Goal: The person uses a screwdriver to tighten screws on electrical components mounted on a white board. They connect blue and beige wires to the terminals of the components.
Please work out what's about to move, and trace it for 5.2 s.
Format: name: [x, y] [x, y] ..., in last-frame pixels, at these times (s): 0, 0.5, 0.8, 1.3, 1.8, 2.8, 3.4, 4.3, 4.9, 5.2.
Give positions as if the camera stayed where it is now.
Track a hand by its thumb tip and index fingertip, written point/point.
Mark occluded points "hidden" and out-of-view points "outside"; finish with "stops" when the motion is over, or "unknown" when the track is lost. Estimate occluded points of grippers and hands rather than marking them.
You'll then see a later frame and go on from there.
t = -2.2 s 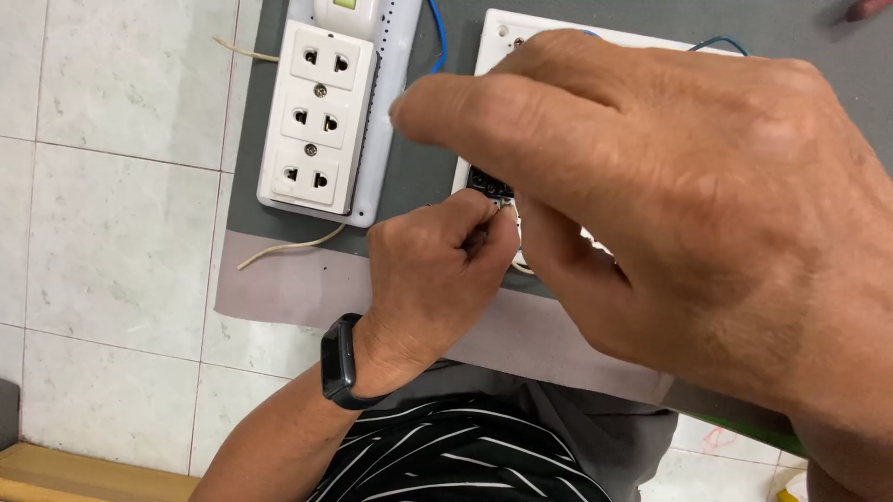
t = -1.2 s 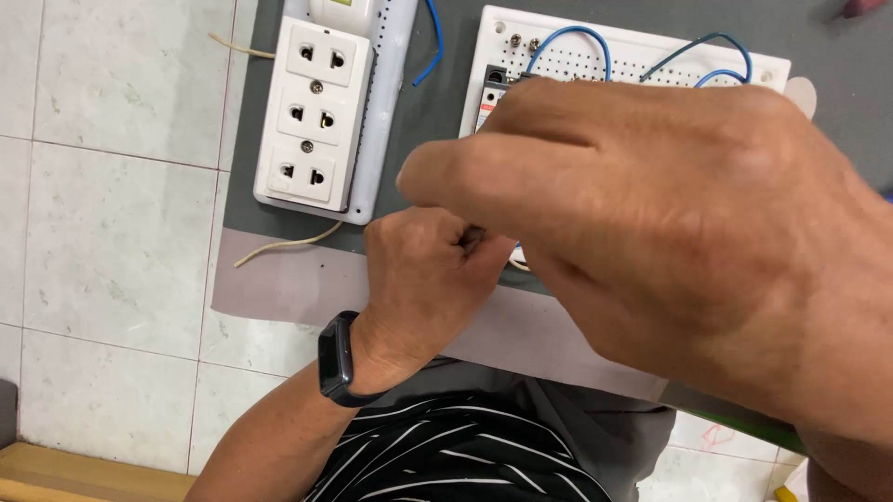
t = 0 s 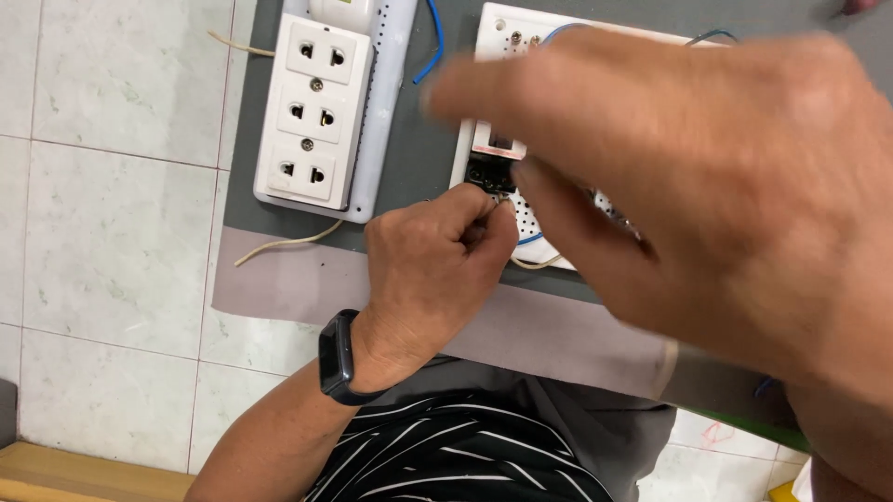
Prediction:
left hand: [495, 206]/[474, 247] [485, 210]/[466, 254] [474, 218]/[461, 255] [496, 212]/[478, 250] [503, 220]/[473, 251] [490, 215]/[467, 253] [494, 214]/[463, 258] [486, 214]/[462, 255] [491, 212]/[465, 257] [466, 232]/[451, 264]
right hand: [562, 163]/[452, 165] [539, 142]/[430, 144] [549, 145]/[444, 148] [545, 142]/[432, 148] [554, 167]/[455, 130] [557, 116]/[484, 113] [585, 106]/[496, 103] [530, 90]/[533, 85] [572, 165]/[462, 143] [554, 184]/[395, 156]

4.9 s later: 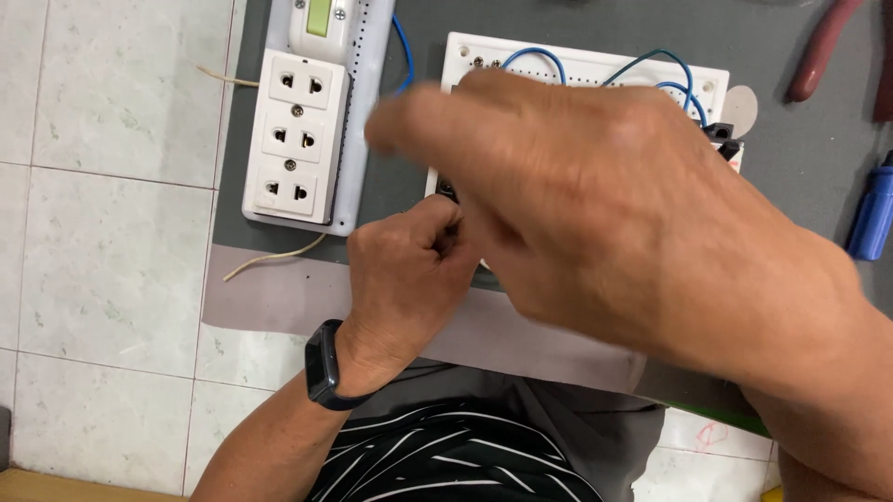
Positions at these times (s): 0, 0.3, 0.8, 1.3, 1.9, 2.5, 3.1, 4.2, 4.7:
left hand: [463, 218]/[440, 260] [441, 238]/[427, 266] [464, 215]/[445, 255] stops
right hand: [515, 169]/[416, 152] [499, 186]/[356, 164] [484, 125]/[418, 102] [489, 176]/[415, 154] [507, 193]/[423, 171] [501, 162]/[412, 136] [513, 170]/[417, 138] [482, 103]/[448, 106] [481, 117]/[433, 122]

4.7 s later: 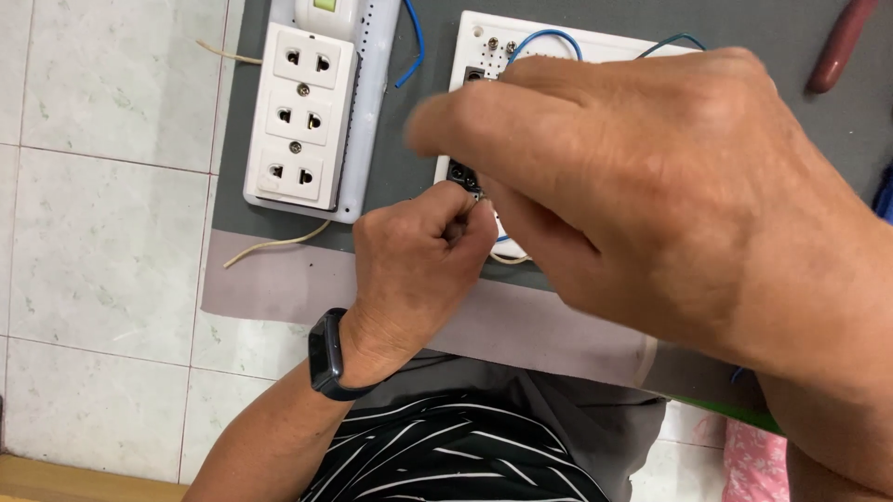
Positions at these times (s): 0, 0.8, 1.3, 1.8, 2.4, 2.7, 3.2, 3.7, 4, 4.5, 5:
dark-handled screwdriver: [528, 142] [522, 146] hidden hidden hidden hidden [487, 132] hidden hidden hidden hidden
right hand: [503, 99]/[452, 104] [475, 87]/[506, 91] [524, 125]/[512, 119] [519, 139]/[456, 118] [536, 100]/[448, 110] [541, 107]/[461, 104] [551, 107]/[459, 87] [562, 149]/[459, 148] [561, 157]/[441, 137] [479, 100]/[508, 115] [488, 100]/[502, 119]

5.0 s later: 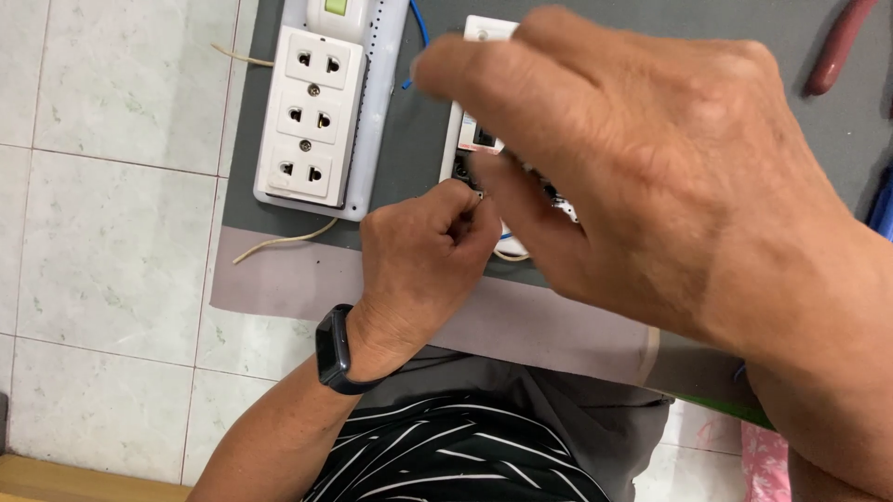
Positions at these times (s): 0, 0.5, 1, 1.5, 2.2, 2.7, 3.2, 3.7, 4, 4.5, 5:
left hand: [476, 202]/[456, 242] [473, 210]/[448, 248] [458, 222]/[430, 254] [468, 210]/[452, 245] [473, 210]/[451, 247] [468, 204]/[450, 246] [470, 206]/[457, 243] [466, 212]/[448, 244] [472, 210]/[456, 245] [447, 227]/[430, 263] [478, 207]/[454, 244]
right hand: [494, 97]/[507, 115] [553, 126]/[463, 146] [513, 140]/[423, 161] [582, 148]/[479, 155] [540, 95]/[551, 156] [579, 153]/[474, 164] [539, 117]/[474, 75] [578, 146]/[487, 162] [598, 144]/[480, 140] [545, 177]/[434, 168] [568, 143]/[477, 131]

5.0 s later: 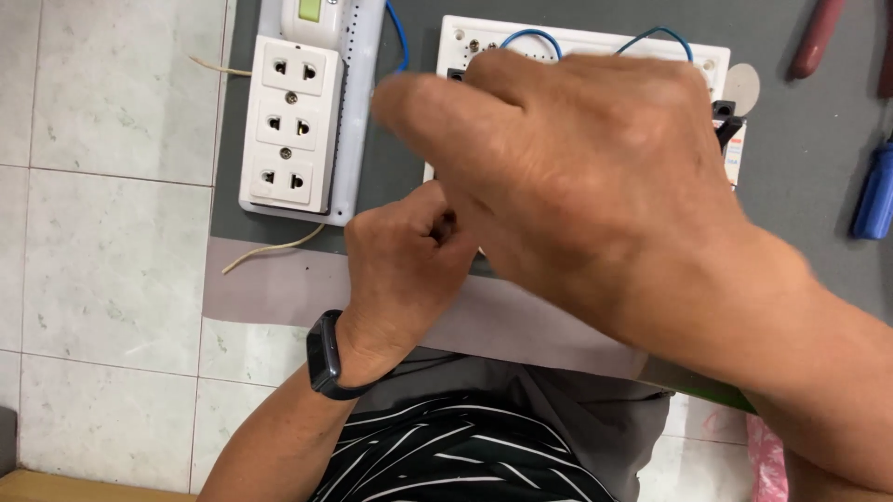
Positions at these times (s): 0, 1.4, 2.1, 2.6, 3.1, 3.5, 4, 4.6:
right hand: [535, 139]/[443, 131] [507, 140]/[430, 123] [548, 134]/[464, 121] [527, 136]/[435, 120] [559, 156]/[464, 144] [549, 157]/[444, 144] [542, 106]/[533, 100] [737, 114]/[734, 110]

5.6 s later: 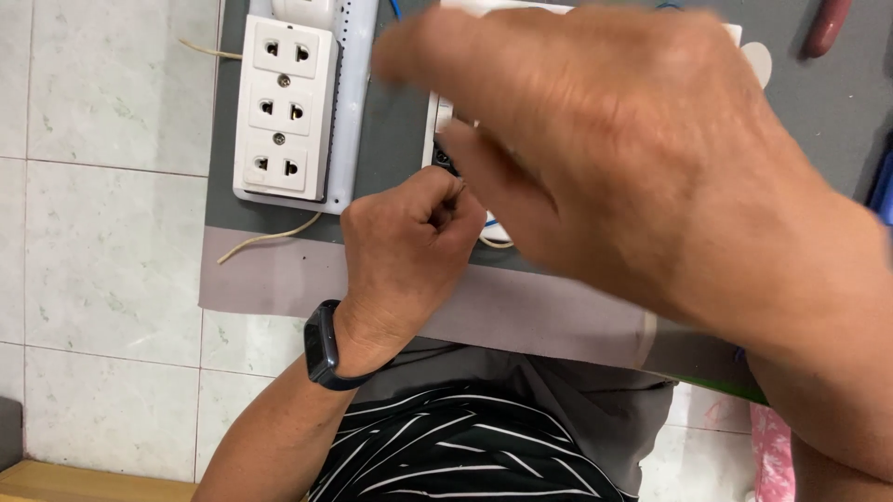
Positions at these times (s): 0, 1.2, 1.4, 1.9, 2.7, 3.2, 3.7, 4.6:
right hand: [735, 158]/[733, 156] [766, 193]/[763, 191] [765, 197]/[762, 196] [762, 205]/[759, 204] [749, 217]/[744, 216] [736, 225]/[733, 224] [716, 229]/[711, 227] [671, 230]/[665, 228]

